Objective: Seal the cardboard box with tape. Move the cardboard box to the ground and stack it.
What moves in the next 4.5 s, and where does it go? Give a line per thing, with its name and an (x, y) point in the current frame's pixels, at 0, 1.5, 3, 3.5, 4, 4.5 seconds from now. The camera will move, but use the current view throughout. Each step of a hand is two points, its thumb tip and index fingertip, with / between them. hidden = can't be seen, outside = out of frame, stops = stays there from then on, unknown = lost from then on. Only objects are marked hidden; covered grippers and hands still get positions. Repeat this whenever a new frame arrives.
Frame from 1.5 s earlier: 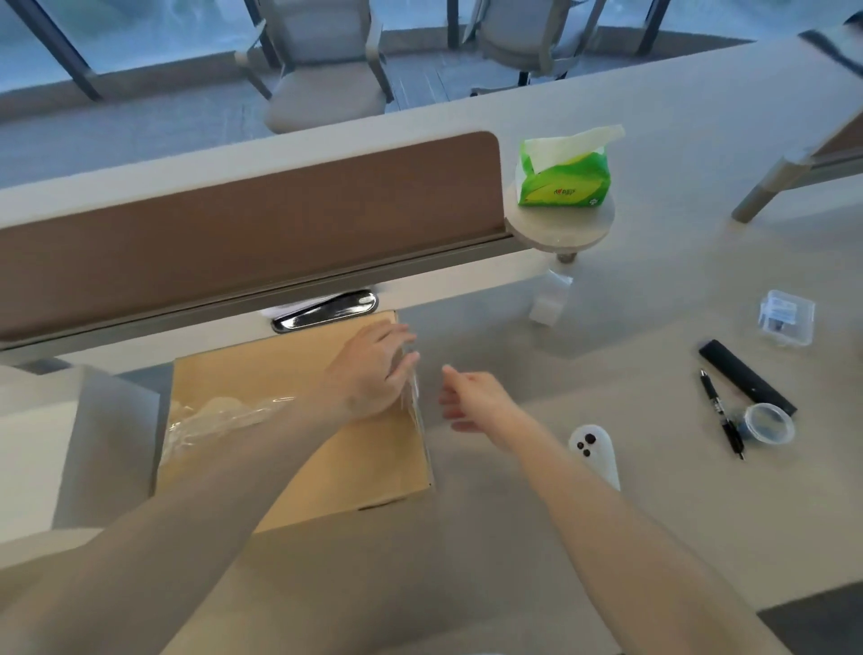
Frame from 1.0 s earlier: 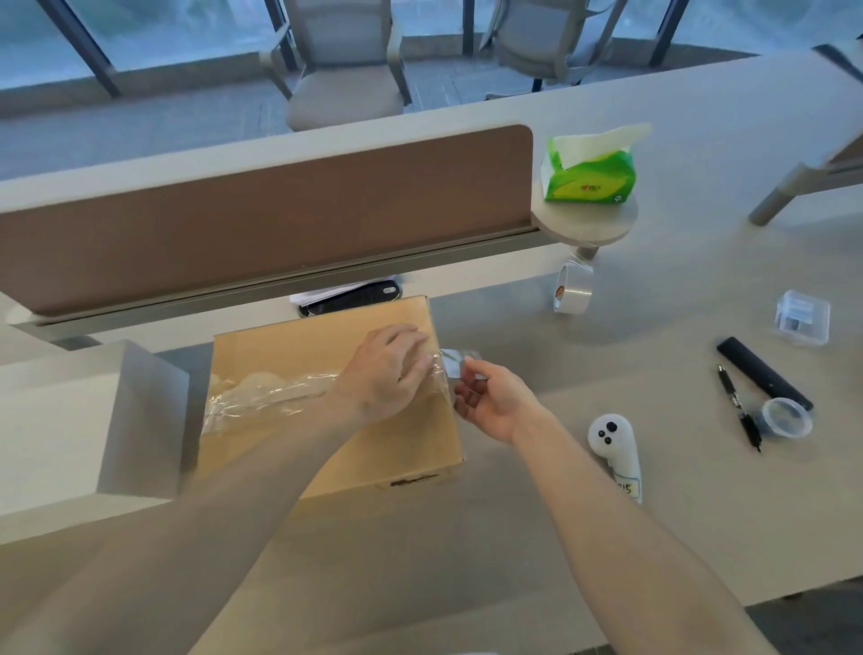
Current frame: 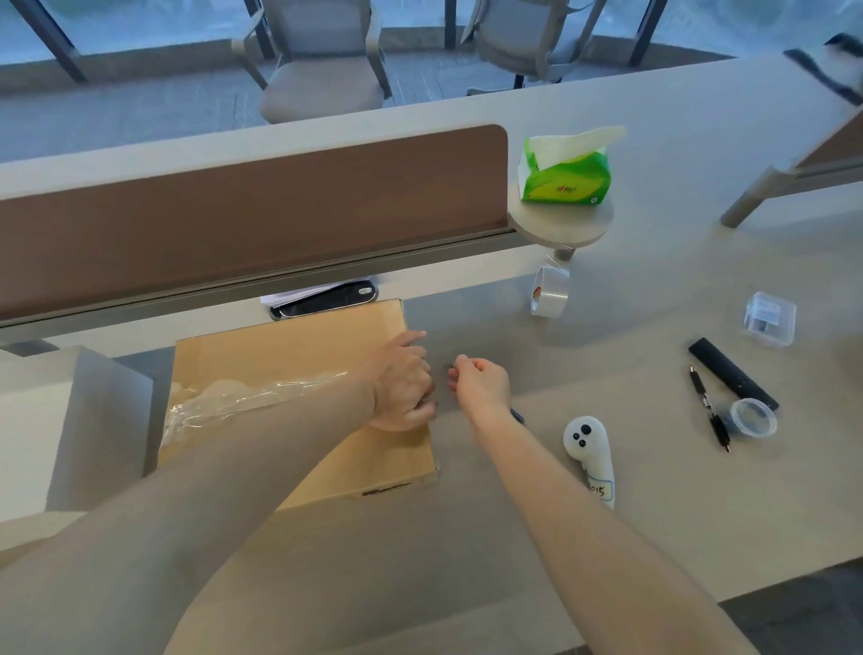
taped brown cardboard box: (297, 408) (296, 411) outside hidden hidden hidden
left hand: (438, 397)/(407, 405) (200, 394)/(217, 412) (604, 522)/(551, 496) outside unknown
right hand: (460, 359)/(448, 376) (401, 348)/(414, 373) outside unknown

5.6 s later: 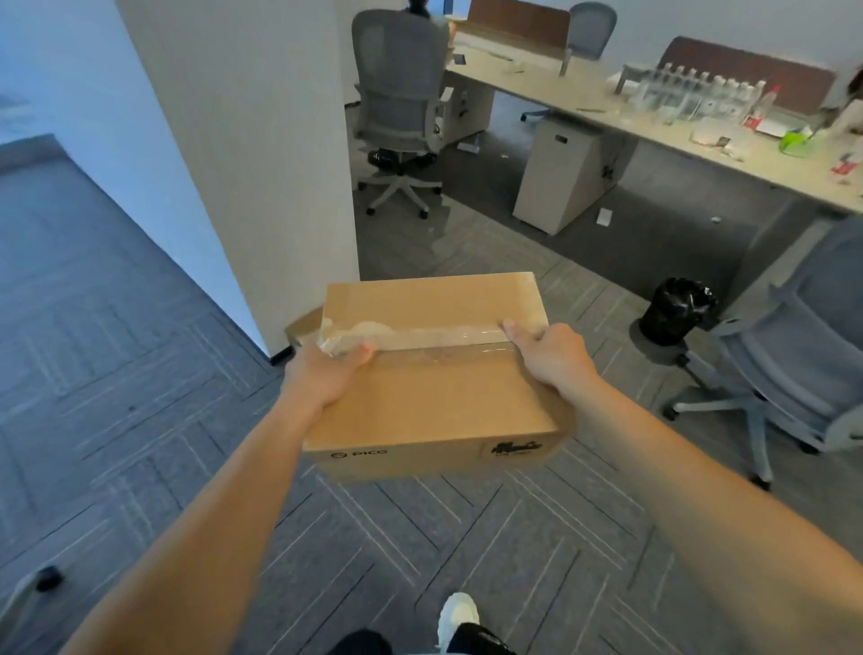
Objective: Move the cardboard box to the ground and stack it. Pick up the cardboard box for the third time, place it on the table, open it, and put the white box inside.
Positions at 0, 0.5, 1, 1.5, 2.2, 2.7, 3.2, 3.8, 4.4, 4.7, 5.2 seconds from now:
taped brown cardboard box: (436, 371) (438, 281) (410, 249) (363, 273) (334, 306) stops
left hand: (372, 334)/(339, 350) (386, 244)/(363, 271) (365, 222)/(352, 249) (327, 267)/(317, 286) (308, 307)/(301, 322) (304, 308)/(299, 325) (327, 368)/(316, 366) (330, 358)/(328, 361) (324, 356)/(319, 356) (315, 341)/(319, 343) (298, 298)/(300, 311)
right hand: (508, 316)/(529, 357) (491, 217)/(509, 246) (452, 188)/(468, 211) (394, 226)/(406, 242) (353, 271)/(365, 282) (345, 279)/(356, 289) (380, 321)/(379, 321) (373, 326)/(378, 325) (372, 330)/(375, 332) (346, 329)/(349, 333) (323, 285)/(331, 285)

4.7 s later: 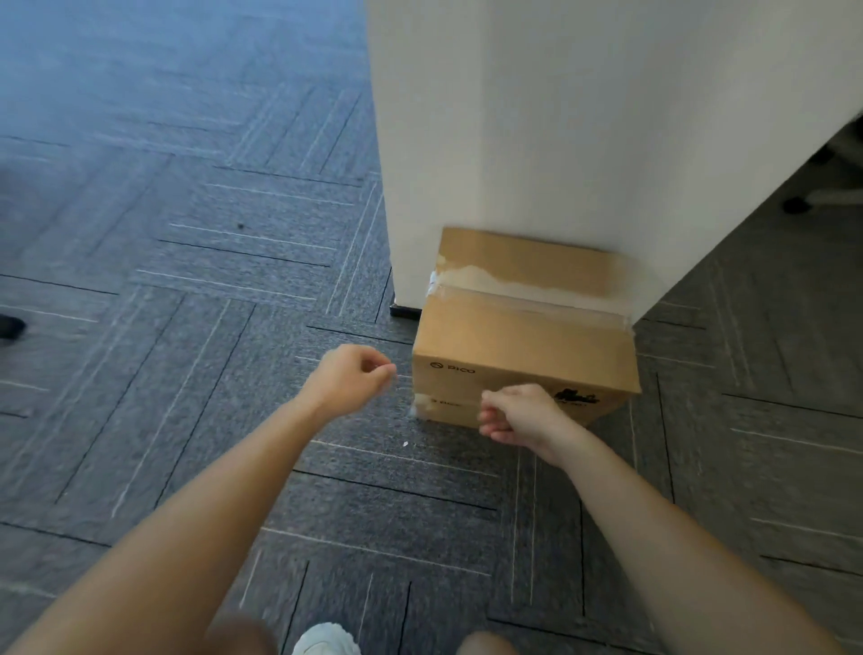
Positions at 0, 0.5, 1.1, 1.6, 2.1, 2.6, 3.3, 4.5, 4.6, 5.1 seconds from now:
left hand: (392, 363)/(393, 375) (317, 235)/(284, 283) unknown
right hand: (485, 397)/(483, 408) (409, 262)/(427, 292) unknown

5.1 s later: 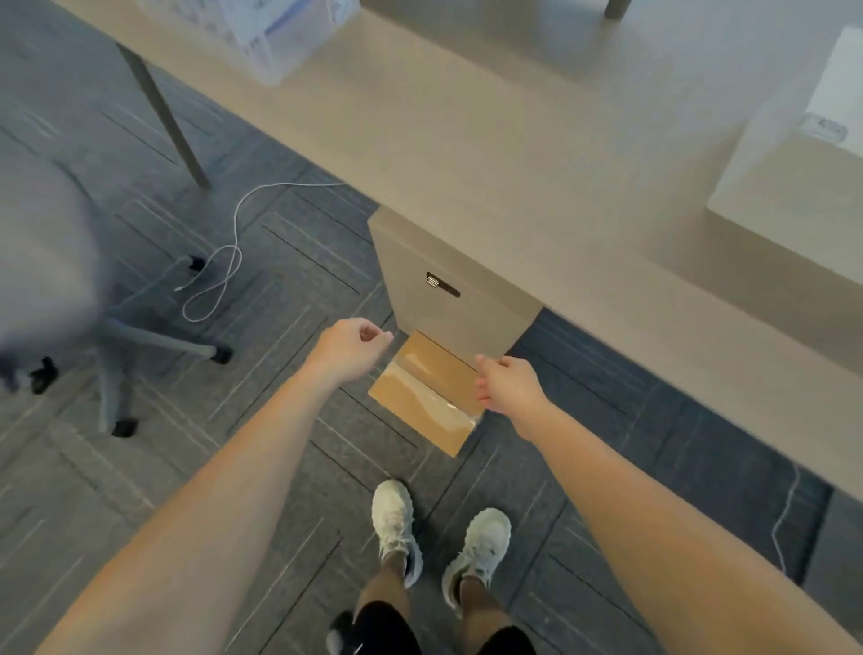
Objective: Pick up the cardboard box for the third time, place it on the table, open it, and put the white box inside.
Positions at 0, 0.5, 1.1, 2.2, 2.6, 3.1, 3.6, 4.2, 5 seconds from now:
brown cardboard box with torn tape marks: (430, 393) (430, 393) (433, 398) (326, 358) (295, 262) (680, 269) outside outside outside
left hand: (391, 329)/(386, 340) (387, 344)/(381, 354) (407, 352)/(391, 353) (209, 305)/(197, 332) (88, 151)/(96, 203) (637, 65)/(527, 118) outside outside outside
right hand: (479, 358)/(479, 374) (466, 362)/(461, 374) (473, 380)/(476, 398) (376, 314)/(386, 333) (373, 166)/(392, 217) outside outside outside outside

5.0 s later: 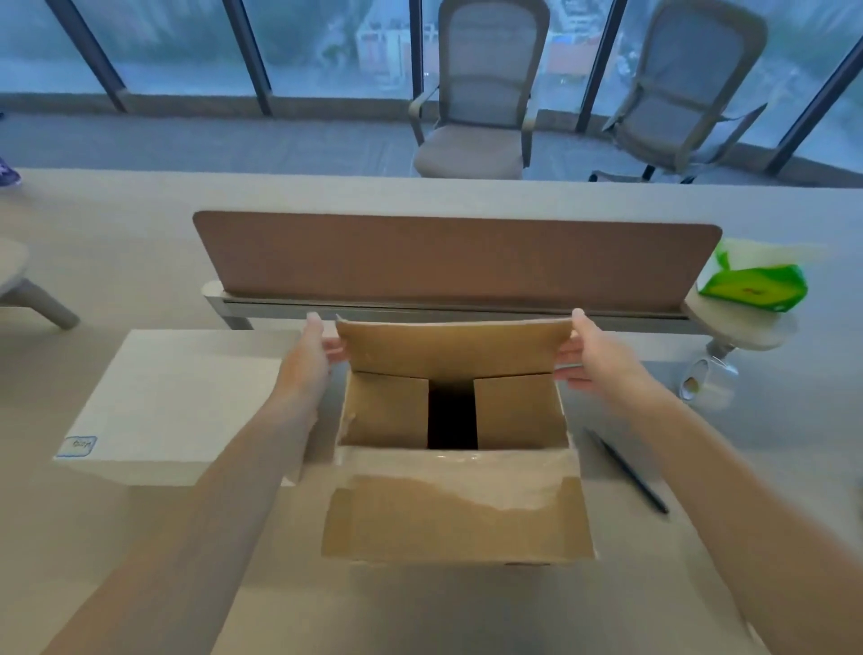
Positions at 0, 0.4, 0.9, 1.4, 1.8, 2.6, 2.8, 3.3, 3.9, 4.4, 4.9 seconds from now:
brown cardboard box with torn tape marks: (456, 439) (456, 458) (455, 462) (456, 436) (458, 453) (455, 485) (457, 486) (448, 488) (455, 486) (472, 473) (464, 468)
left hand: (312, 316)/(348, 343) (398, 365)/(386, 367) (404, 363)/(386, 370) (394, 408)/(374, 435) (385, 549)/(374, 520) (437, 554)/(438, 513) (443, 538)/(439, 520) (338, 411)/(315, 426) (352, 414)/(324, 422) (387, 417)/(344, 403) (372, 408)/(359, 403)
right hand: (574, 313)/(553, 344) (487, 364)/(497, 361) (490, 357)/(504, 372) (461, 418)/(482, 441) (459, 513)/(473, 514) (438, 561)/(460, 534) (434, 540)/(490, 552) (578, 459)/(601, 470) (570, 442)/(577, 461) (577, 423)/(582, 452) (568, 420)/(573, 447)

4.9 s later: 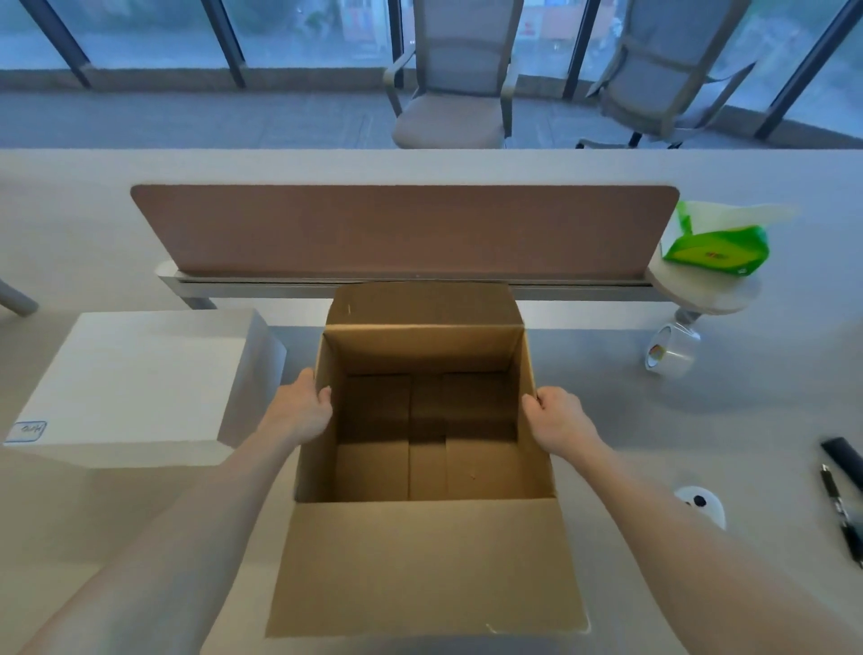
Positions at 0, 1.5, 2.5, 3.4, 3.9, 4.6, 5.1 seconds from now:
brown cardboard box with torn tape marks: (426, 443) (413, 391) stops
white box with small label: (146, 386) (166, 386) (157, 395) (111, 400) (119, 406) (104, 417) (32, 346)
left hand: (328, 386)/(317, 382) (118, 360)/(90, 343) (58, 345)/(55, 338) outside/(14, 483) (24, 356)/(6, 357) outside/(15, 406) outside
right hand: (525, 392)/(529, 418) (179, 384)/(248, 360) (193, 343)/(226, 349) (112, 367)/(165, 374) (142, 400)/(204, 423) (144, 349)/(160, 355) (66, 257)/(95, 261)

